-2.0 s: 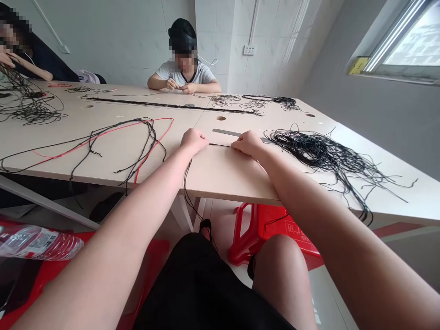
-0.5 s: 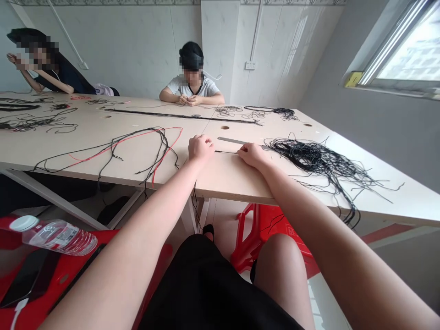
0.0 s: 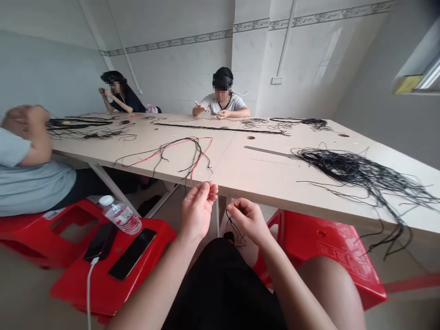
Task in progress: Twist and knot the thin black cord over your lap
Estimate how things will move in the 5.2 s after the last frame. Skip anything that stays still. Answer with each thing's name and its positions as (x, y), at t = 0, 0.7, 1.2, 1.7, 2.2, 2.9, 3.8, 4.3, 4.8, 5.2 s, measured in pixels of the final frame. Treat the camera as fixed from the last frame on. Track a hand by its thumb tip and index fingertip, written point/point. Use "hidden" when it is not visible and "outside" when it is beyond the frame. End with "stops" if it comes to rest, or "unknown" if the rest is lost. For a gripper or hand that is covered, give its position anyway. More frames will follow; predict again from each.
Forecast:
thin black cord: (228, 213) (239, 213) (242, 217) (232, 227) (230, 227) (229, 156) (243, 212) (253, 203) (249, 217) (247, 226)
left hand: (211, 184)/(211, 185) (239, 218)/(240, 213) (239, 223)/(246, 216) (227, 229)/(233, 234) (224, 230)/(229, 238) (229, 156)/(229, 162) (173, 150)/(177, 153) (255, 208)/(257, 207) (245, 224)/(248, 222) (244, 229)/(248, 231)
right hand: (229, 206)/(231, 212) (245, 211)/(241, 217) (244, 221)/(242, 225) (235, 231)/(234, 236) (235, 233)/(233, 238) (232, 155)/(232, 159) (243, 197)/(243, 199) (255, 197)/(251, 196) (257, 214)/(251, 211) (254, 230)/(248, 220)

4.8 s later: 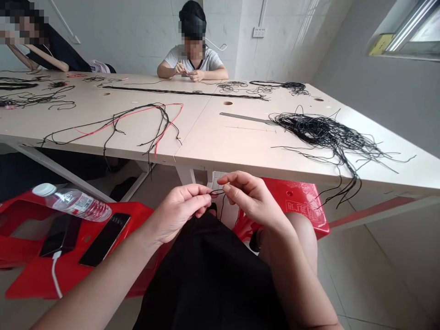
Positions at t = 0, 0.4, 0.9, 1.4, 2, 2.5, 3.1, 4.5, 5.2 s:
thin black cord: (217, 192) (214, 202) (216, 198) (274, 217) (267, 236) (262, 237) (244, 233) (244, 223) (242, 231)
left hand: (212, 199)/(216, 197) (210, 205)/(214, 206) (212, 202)/(215, 200) (232, 205)/(228, 210) (251, 225)/(246, 233) (254, 235)/(250, 242) (241, 220)/(238, 223) (240, 229)/(239, 234) (242, 235)/(240, 241)
right hand: (225, 187)/(219, 185) (220, 205)/(216, 195) (219, 203)/(221, 209) (342, 235)/(338, 237) (251, 250)/(259, 229) (257, 244)/(260, 226) (254, 246)/(247, 242) (248, 223)/(246, 218) (243, 225)/(242, 227)

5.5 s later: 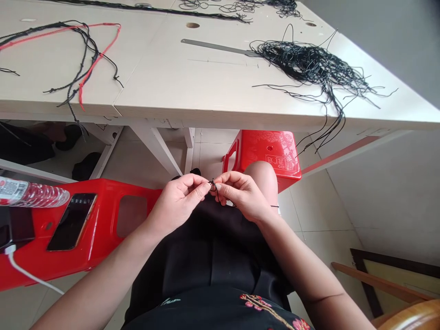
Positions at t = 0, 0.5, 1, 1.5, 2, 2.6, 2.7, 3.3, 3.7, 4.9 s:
thin black cord: (213, 185) (215, 187) (209, 181) (203, 180) (206, 182) (210, 183) (211, 186) (219, 188) (221, 183) (199, 194)
left hand: (211, 186)/(212, 189) (210, 186)/(210, 191) (210, 179)/(211, 186) (203, 183)/(206, 182) (204, 186)/(207, 186) (204, 182)/(205, 186) (204, 183)/(206, 187) (207, 178)/(209, 183) (191, 166)/(191, 170) (196, 163)/(197, 167)
right hand: (214, 186)/(216, 187) (212, 190)/(213, 197) (211, 190)/(209, 187) (210, 191)/(204, 186) (210, 189)/(208, 195) (212, 197)/(214, 200) (214, 197)/(216, 200) (226, 198)/(234, 195) (254, 208)/(249, 190) (210, 252)/(204, 253)

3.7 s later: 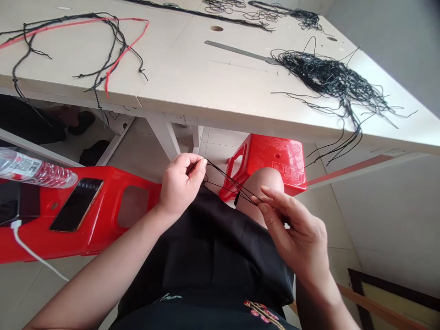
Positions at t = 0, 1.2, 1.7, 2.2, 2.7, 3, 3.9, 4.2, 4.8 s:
thin black cord: (232, 182) (211, 190) (218, 174) (223, 174) (221, 173) (223, 177) (225, 181) (226, 183) (219, 182)
left hand: (204, 162)/(203, 166) (210, 160)/(209, 164) (227, 171)/(224, 178) (223, 171)/(223, 177) (226, 174)/(225, 181) (224, 175)/(222, 180) (225, 179)/(224, 186) (228, 184)/(224, 189) (218, 181)/(214, 187)
right hand: (263, 212)/(261, 192) (219, 248)/(213, 249) (227, 170)/(227, 168) (234, 175)/(227, 164) (231, 168)/(227, 170) (233, 164)/(227, 163) (228, 179)/(230, 183) (227, 179)/(228, 184) (225, 187)/(225, 189)

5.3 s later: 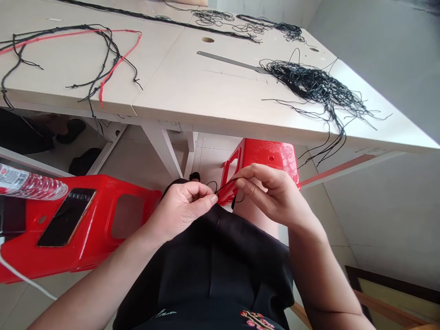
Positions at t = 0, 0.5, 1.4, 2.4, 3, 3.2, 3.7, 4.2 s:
left hand: (218, 197)/(215, 201) (218, 197)/(214, 204) (215, 185)/(215, 191) (213, 185)/(213, 187) (217, 191)/(218, 199) (218, 192)/(220, 194) (213, 189)/(209, 201) (215, 194)/(215, 201)
right hand: (240, 181)/(234, 181) (224, 193)/(216, 194) (213, 198)/(222, 189) (210, 219)/(212, 179) (221, 188)/(219, 189) (220, 187)/(219, 188) (220, 191)/(216, 190) (223, 196)/(222, 195)

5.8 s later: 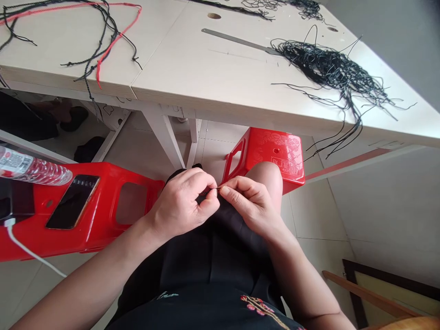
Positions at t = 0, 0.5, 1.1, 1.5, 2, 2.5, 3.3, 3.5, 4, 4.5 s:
left hand: (214, 191)/(215, 196) (215, 185)/(214, 179) (218, 193)/(221, 188) (216, 195)/(215, 199) (218, 189)/(219, 189) (220, 188)/(222, 187) (215, 188)/(219, 194) (218, 188)/(223, 186) (220, 185)/(221, 189) (217, 188)/(222, 193)
right hand: (222, 189)/(223, 198) (223, 192)/(225, 186) (227, 185)/(228, 196) (227, 188)/(227, 197) (226, 189)/(228, 192) (226, 186)/(228, 194) (225, 188)/(224, 195) (231, 182)/(229, 190) (226, 186)/(228, 192) (225, 185)/(226, 193)

